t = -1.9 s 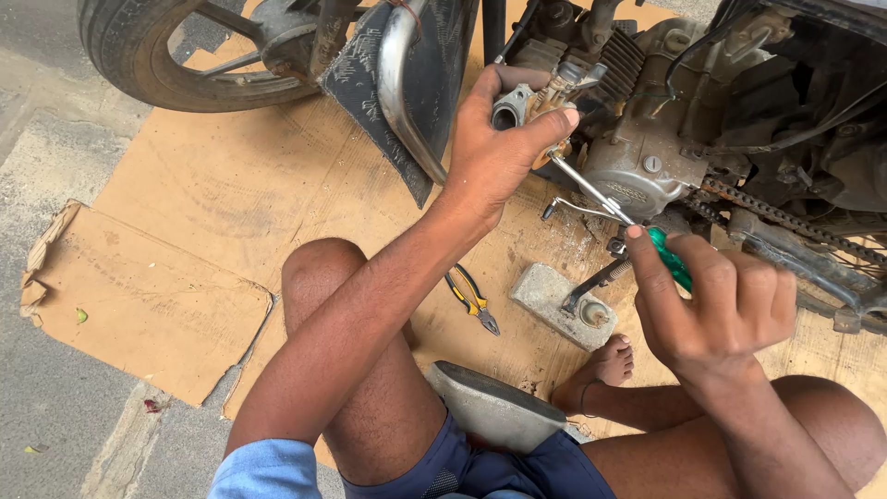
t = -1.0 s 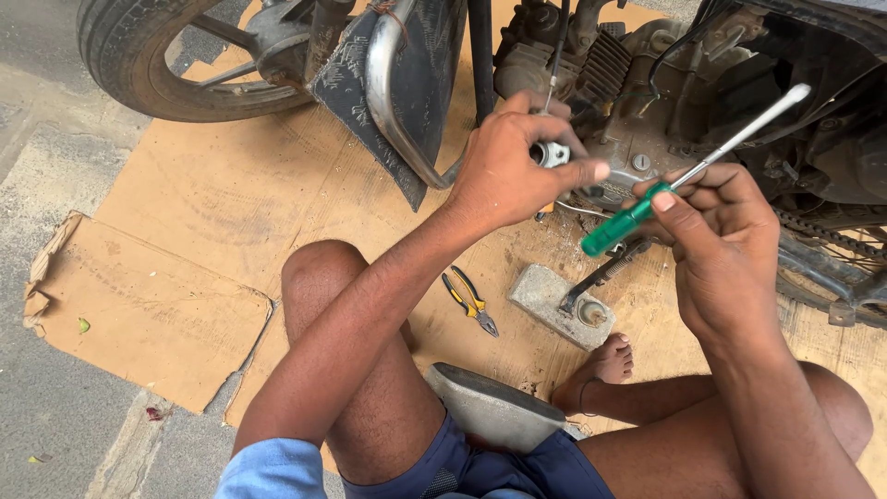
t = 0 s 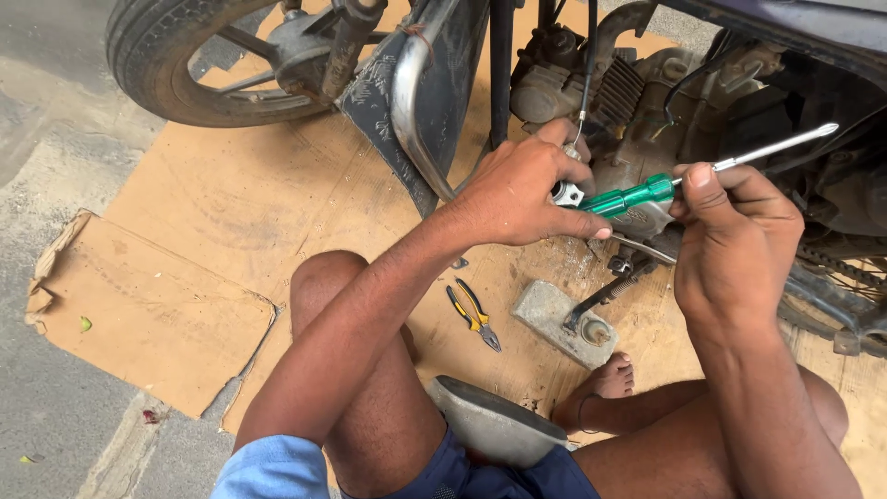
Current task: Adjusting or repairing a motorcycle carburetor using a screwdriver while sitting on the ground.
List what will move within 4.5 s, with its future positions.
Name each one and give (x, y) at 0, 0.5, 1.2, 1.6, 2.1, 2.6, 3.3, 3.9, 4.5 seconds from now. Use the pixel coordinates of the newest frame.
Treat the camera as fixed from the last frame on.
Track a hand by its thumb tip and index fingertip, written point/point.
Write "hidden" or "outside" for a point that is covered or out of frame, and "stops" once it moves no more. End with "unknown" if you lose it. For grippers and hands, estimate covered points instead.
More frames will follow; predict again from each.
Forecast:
metal carburetor with orange float: (567, 189) (575, 179) (581, 169) (574, 183) (544, 190) (542, 195) (542, 195) (543, 200) (517, 196)
green screwdriver handle: (625, 198) (644, 185) (655, 182) (652, 189) (593, 182) (589, 193) (597, 198) (599, 202) (575, 199)
reversible steel screwdriver shaft: (759, 152) (795, 124) (814, 138) (811, 130) (702, 117) (699, 155) (714, 152) (727, 158) (709, 142)
left hand: (605, 247)/(579, 190) (617, 231)/(589, 189) (624, 224)/(604, 183) (614, 235)/(595, 203) (569, 219)/(555, 181) (557, 220)/(546, 194) (569, 240)/(557, 186) (562, 237)/(553, 198) (545, 239)/(528, 199)
right hand: (700, 168)/(698, 178) (736, 145)/(726, 156) (758, 147)/(744, 161) (751, 153)/(739, 161) (706, 147)/(678, 154) (685, 148)/(669, 175) (703, 139)/(688, 165) (732, 138)/(718, 169) (666, 157)/(640, 162)

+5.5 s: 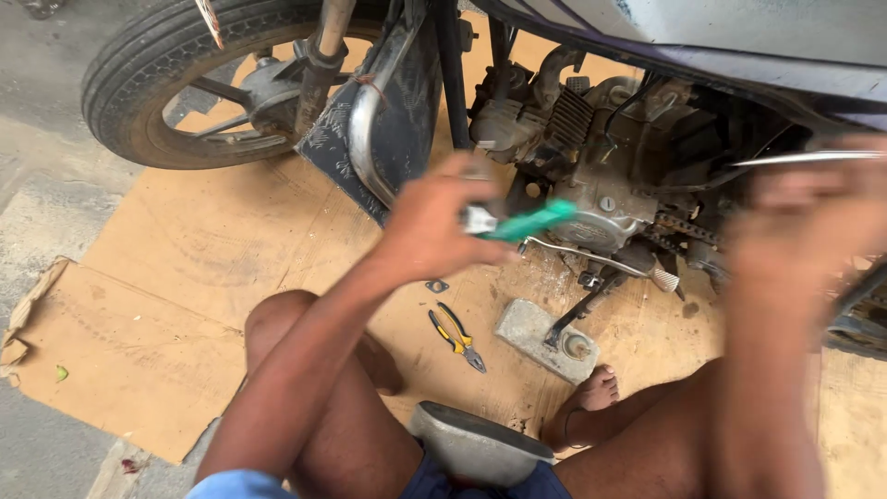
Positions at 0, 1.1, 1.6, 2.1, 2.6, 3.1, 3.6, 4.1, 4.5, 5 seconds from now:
metal carburetor with orange float: (477, 215) (443, 219) (454, 226) (453, 230) (455, 227) (458, 229) (464, 227) (452, 196) (446, 185) (431, 184)
green screwdriver handle: (532, 222) (494, 227) (493, 235) (495, 245) (493, 245) (500, 247) (505, 243) (495, 245) (503, 238) (486, 233)
reversible steel screwdriver shaft: (807, 158) (572, 222) (559, 226) (554, 234) (553, 236) (561, 234) (563, 227) (544, 244) (549, 247) (540, 236)
left hand: (510, 266)/(494, 224) (475, 258)/(461, 225) (472, 261)/(462, 232) (473, 279)/(462, 241) (470, 278)/(459, 243) (479, 282)/(464, 245) (481, 280)/(468, 244) (467, 260)/(458, 244) (463, 234)/(455, 228) (457, 251)/(443, 229)
right hand: (855, 164)/(825, 190) (626, 241)/(599, 213) (603, 235)/(572, 211) (589, 233)/(570, 219) (598, 238)/(574, 215) (596, 235)/(579, 222) (599, 209)/(584, 202) (579, 255)/(558, 233) (559, 248)/(562, 266) (567, 231)/(566, 224)

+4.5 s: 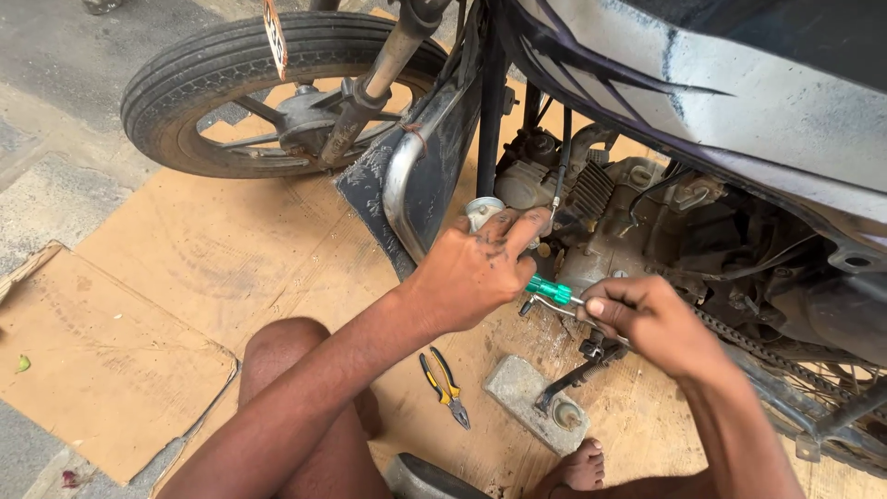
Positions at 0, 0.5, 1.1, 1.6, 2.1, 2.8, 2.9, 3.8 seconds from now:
metal carburetor with orange float: (496, 226) (479, 221) (489, 230) (486, 225) (516, 260) (522, 274) (519, 276) (506, 226)
green screwdriver handle: (546, 288) (527, 279) (542, 285) (536, 279) (552, 275) (591, 289) (598, 316) (576, 382)
reversible steel screwdriver shaft: (581, 301) (579, 290) (576, 294) (575, 285) (609, 257) (641, 222) (651, 243) (536, 315)
left hand: (505, 276)/(498, 270) (495, 292)/(484, 268) (498, 278)/(492, 271) (501, 276)/(493, 271) (533, 305)/(514, 279) (577, 296)/(546, 265) (567, 267)/(544, 255) (487, 180)/(480, 184)
right hand: (591, 303)/(591, 322) (607, 290)/(607, 283) (576, 303)/(581, 316) (618, 303)/(593, 277) (608, 280)/(581, 262) (601, 278)/(582, 280) (607, 305)/(582, 303) (576, 388)/(554, 387)

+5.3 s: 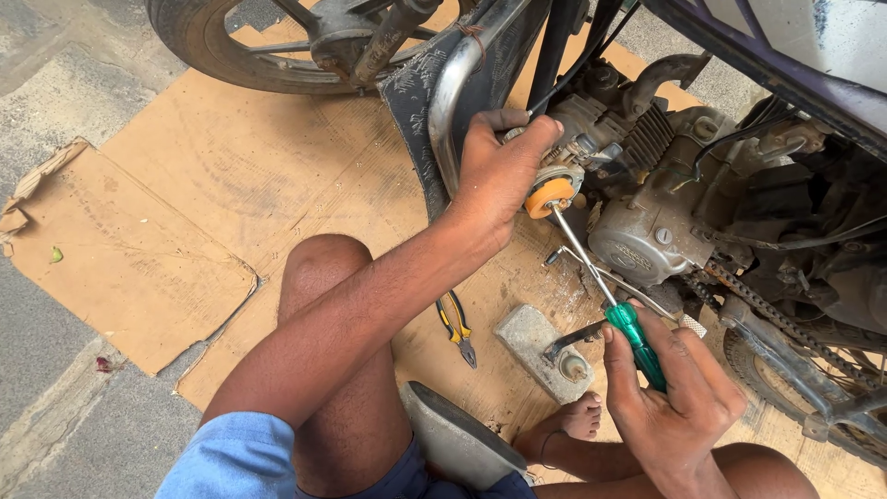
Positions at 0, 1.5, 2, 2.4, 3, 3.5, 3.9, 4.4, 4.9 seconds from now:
green screwdriver handle: (633, 341) (625, 336) (628, 335) (631, 338) (633, 340) (594, 319) (602, 313) (610, 311) (620, 307)
left hand: (553, 126)/(527, 116) (558, 128)/(528, 115) (561, 121)/(540, 123) (567, 122)/(550, 131) (580, 131)/(558, 143) (593, 154)/(570, 158) (594, 154)/(568, 155) (581, 194)/(570, 150) (586, 188)/(571, 148)
right hand: (611, 327)/(640, 299) (611, 324)/(617, 294) (614, 326)/(621, 297) (613, 329)/(623, 300) (612, 330)/(623, 302) (600, 317)/(573, 328) (592, 315)/(578, 323) (606, 312)/(586, 322) (613, 307)/(591, 321)

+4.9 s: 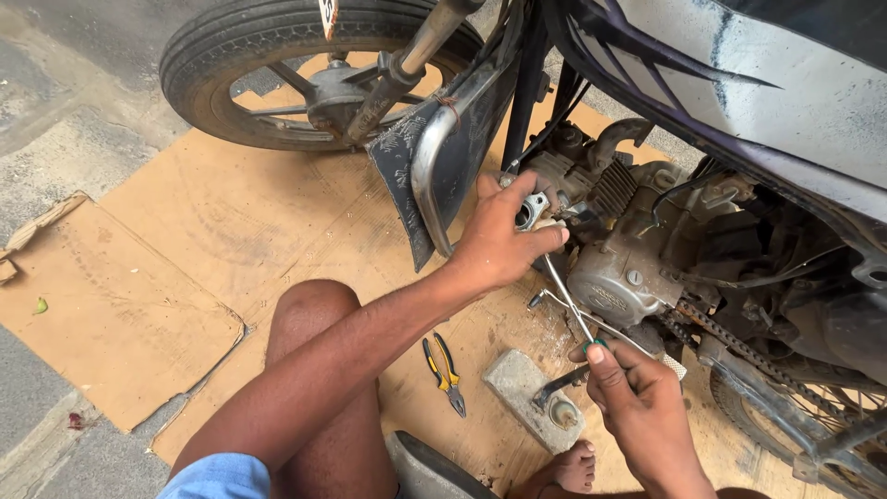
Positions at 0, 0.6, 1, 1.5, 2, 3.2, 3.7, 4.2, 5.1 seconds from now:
metal carburetor with orange float: (539, 213) (538, 216) (535, 214) (536, 215) (535, 218) (533, 216) (536, 218) (538, 217) (168, 358)
green screwdriver handle: (600, 351) (615, 368) (608, 367) (604, 355) (613, 355) (615, 350) (601, 354) (626, 364) hidden
left hand: (563, 240)/(547, 204) (564, 238)/(546, 201) (560, 236)/(544, 201) (561, 238)/(547, 204) (560, 242)/(543, 204) (558, 237)/(537, 199) (564, 239)/(541, 201) (561, 238)/(542, 198) (376, 222)/(360, 204)
right hand: (593, 351)/(574, 365) (591, 356)/(596, 345) (583, 355)/(601, 329) (600, 350)/(612, 322) (597, 347)/(613, 330) (600, 346)/(629, 325) (611, 347)/(591, 365) (597, 346)/(621, 332) (315, 426)/(325, 413)

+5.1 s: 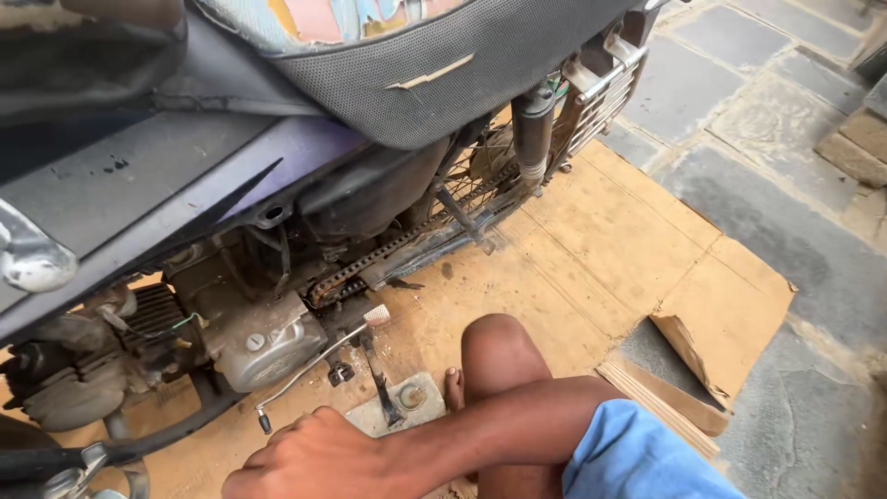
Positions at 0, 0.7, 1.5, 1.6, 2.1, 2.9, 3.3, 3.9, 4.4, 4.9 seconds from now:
metal carburetor with orange float: (86, 480) (287, 260) (512, 231) (514, 234) (501, 241) stops
green screwdriver handle: hidden (438, 308) (618, 376) (621, 379) (621, 390) (631, 396) stops
reversible steel screwdriver shaft: hidden (355, 288) (577, 299) (579, 301) (564, 313) stops
left hand: (306, 284)/(291, 263) (247, 262)/(246, 248) (525, 252)/(519, 201) (528, 257)/(520, 204) (520, 279)/(507, 211) (521, 285)/(517, 215) (520, 286)/(517, 219) stops
right hand: outside/(282, 487) (419, 322)/(420, 309) (606, 366)/(607, 364) (607, 369)/(610, 369) (599, 375)/(608, 370) (608, 382)/(617, 370) (609, 382)/(617, 373) stops

